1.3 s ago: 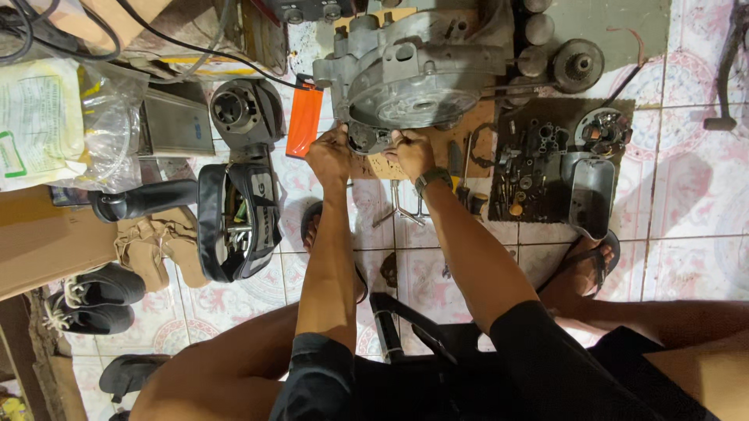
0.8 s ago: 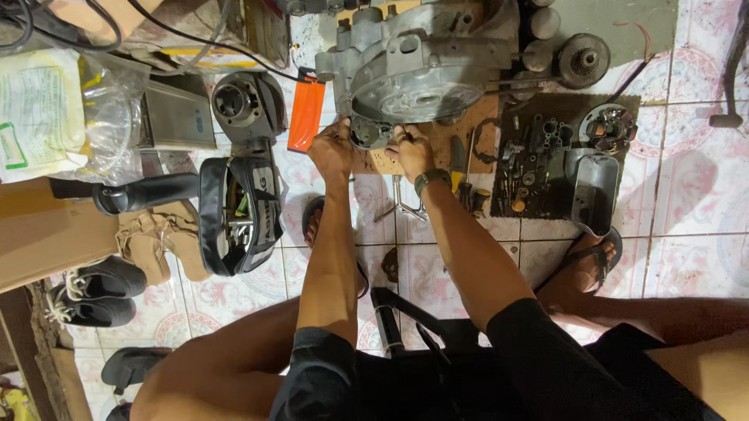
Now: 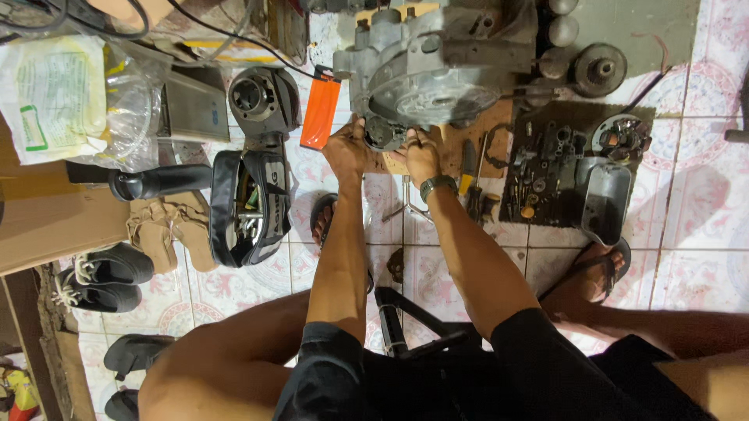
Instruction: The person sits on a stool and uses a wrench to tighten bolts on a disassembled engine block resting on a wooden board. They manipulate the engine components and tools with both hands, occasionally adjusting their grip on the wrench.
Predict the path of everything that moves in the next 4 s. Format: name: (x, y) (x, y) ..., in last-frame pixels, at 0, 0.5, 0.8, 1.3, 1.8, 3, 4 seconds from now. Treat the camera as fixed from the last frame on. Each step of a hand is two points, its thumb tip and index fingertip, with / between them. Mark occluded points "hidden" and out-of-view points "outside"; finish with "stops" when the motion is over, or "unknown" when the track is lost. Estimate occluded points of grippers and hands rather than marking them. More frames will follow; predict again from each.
round grey metal gear selector housing: (385, 134) (384, 152) (395, 165) (471, 215) (519, 285) (467, 332) (435, 293)
left hand: (362, 121)/(361, 126) (360, 142)/(359, 148) (363, 160)/(366, 167) (487, 253)/(434, 199) (542, 319)/(487, 258) (492, 358)/(449, 286) (434, 299)/(410, 250)
right hand: (411, 130)/(407, 129) (407, 143)/(403, 144) (425, 157)/(422, 156) (526, 198)/(504, 185) (561, 306)/(560, 251) (589, 343)/(556, 295) (635, 274)/(601, 258)

